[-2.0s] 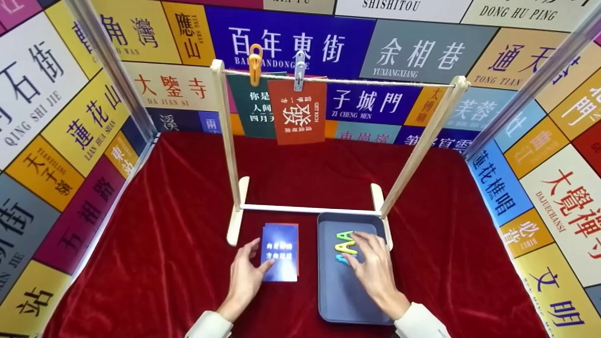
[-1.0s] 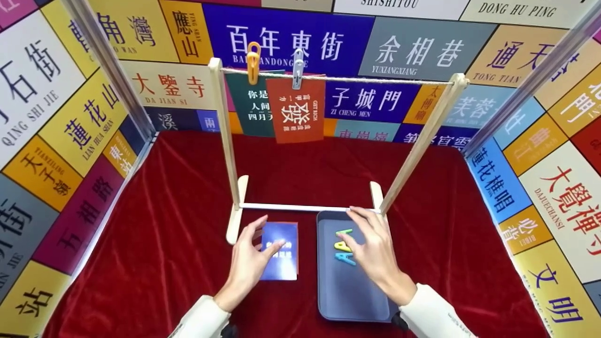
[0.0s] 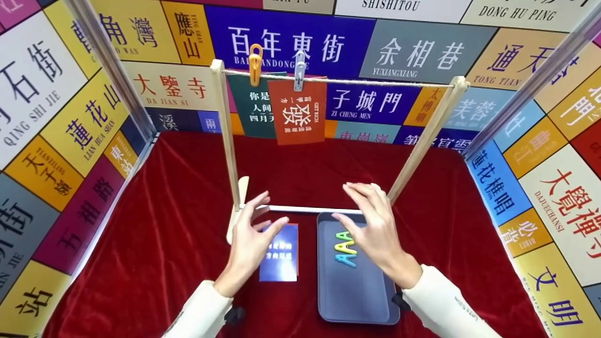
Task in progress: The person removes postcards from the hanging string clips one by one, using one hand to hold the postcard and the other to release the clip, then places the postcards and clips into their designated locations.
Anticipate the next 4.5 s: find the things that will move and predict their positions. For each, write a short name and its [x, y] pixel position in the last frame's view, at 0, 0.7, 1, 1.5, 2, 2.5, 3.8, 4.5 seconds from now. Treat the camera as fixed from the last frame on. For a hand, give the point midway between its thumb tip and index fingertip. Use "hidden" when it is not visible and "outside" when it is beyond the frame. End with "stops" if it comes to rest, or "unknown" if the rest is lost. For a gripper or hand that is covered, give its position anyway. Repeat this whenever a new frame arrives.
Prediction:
left hand: [284, 201] [285, 187] [284, 179] [287, 166] [287, 155] [289, 146] [284, 124] [289, 121]
right hand: [344, 197] [343, 179] [342, 172] [340, 160] [334, 140] [332, 122] [309, 66] [302, 58]

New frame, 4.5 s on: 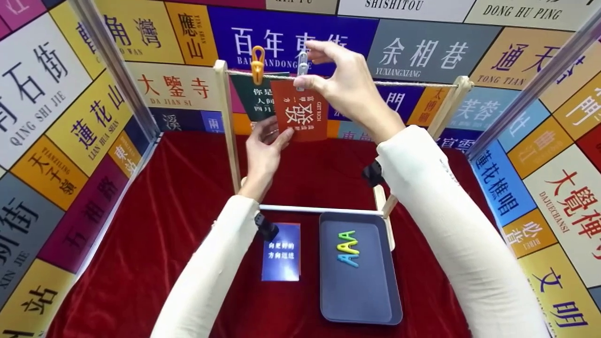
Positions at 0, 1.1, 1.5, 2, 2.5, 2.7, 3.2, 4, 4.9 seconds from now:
red postcard with white lettering: [300, 111] [301, 114] [305, 116] [304, 121] [303, 129] [303, 131] [303, 138] [302, 149] [300, 166]
pale gray-blue clip: [302, 69] [305, 66] [310, 60] [318, 62] [329, 73] [331, 79] [339, 97] [343, 125] [347, 154]
left hand: [291, 121] [295, 127] [298, 130] [296, 134] [295, 143] [292, 143] [291, 149] [288, 162] [286, 178]
right hand: [305, 59] [308, 53] [313, 48] [320, 56] [338, 62] [343, 70] [353, 91] [357, 118] [361, 148]

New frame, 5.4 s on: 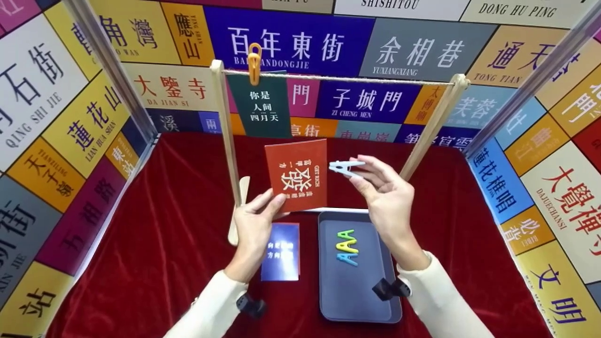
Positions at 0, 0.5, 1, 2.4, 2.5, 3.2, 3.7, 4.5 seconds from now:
red postcard with white lettering: [297, 176] [301, 187] [295, 201] [288, 233] [288, 234] [283, 249] [283, 253] [279, 253]
pale gray-blue clip: [347, 168] [348, 186] [354, 203] [349, 244] [349, 246] [346, 261] [348, 266] [347, 270]
left hand: [284, 188] [287, 198] [284, 211] [279, 242] [279, 243] [276, 255] stops
right hand: [359, 163] [363, 181] [366, 200] [363, 239] [362, 241] [357, 256] [358, 259] [358, 263]

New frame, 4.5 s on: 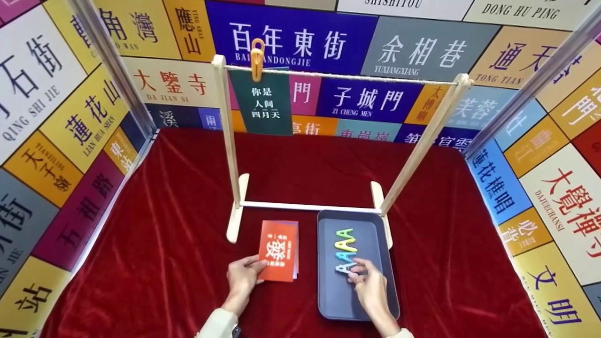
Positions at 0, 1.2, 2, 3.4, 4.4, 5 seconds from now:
left hand: [271, 254] [271, 252] [266, 251] [264, 234] [268, 190] [264, 166]
right hand: [357, 262] [356, 266] [359, 264] [345, 249] [322, 217] [313, 200]

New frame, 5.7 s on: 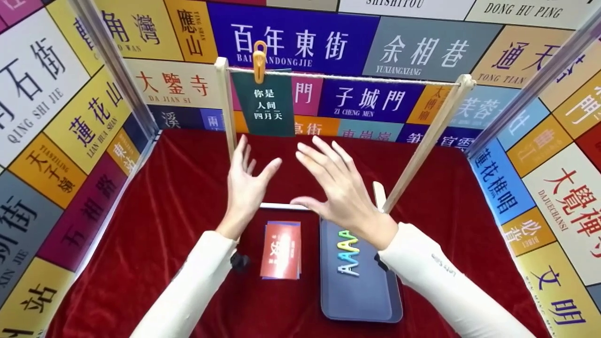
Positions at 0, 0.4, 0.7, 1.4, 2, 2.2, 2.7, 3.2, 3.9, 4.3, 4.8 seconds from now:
dark green postcard: [264, 103] [264, 103] [264, 103] [264, 103] [264, 103] [265, 105] [264, 109] [262, 108] [265, 112] [263, 115] [263, 119]
orange clip: [259, 62] [259, 62] [259, 62] [259, 62] [259, 62] [259, 62] [259, 62] [257, 63] [265, 61] [269, 54] [271, 57]
left hand: [267, 143] [266, 135] [264, 128] [265, 120] [262, 122] [263, 122] [262, 128] [261, 128] [263, 132] [262, 135] [260, 138]
right hand: [300, 174] [294, 158] [288, 141] [286, 102] [276, 64] [269, 58] [262, 50] [258, 46] [267, 45] [273, 38] [275, 43]

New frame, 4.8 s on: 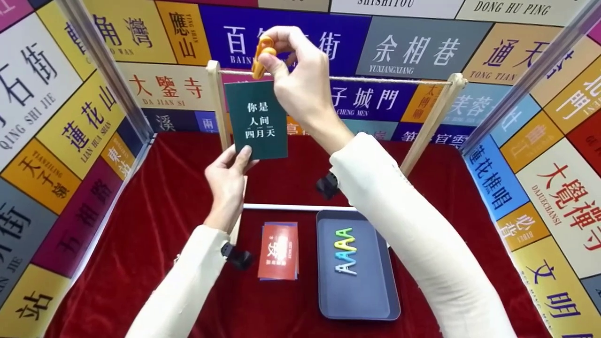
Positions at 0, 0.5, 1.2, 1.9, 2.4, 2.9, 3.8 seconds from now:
dark green postcard: [256, 120] [258, 124] [259, 131] [260, 144] [262, 153] [261, 166] [263, 195]
orange clip: [263, 58] [270, 60] [284, 75] [294, 92] [301, 108] [308, 128] [326, 171]
left hand: [255, 139] [255, 145] [255, 154] [255, 165] [257, 173] [256, 186] [257, 213]
right hand: [266, 44] [274, 47] [297, 61] [312, 84] [320, 101] [326, 122] [344, 166]

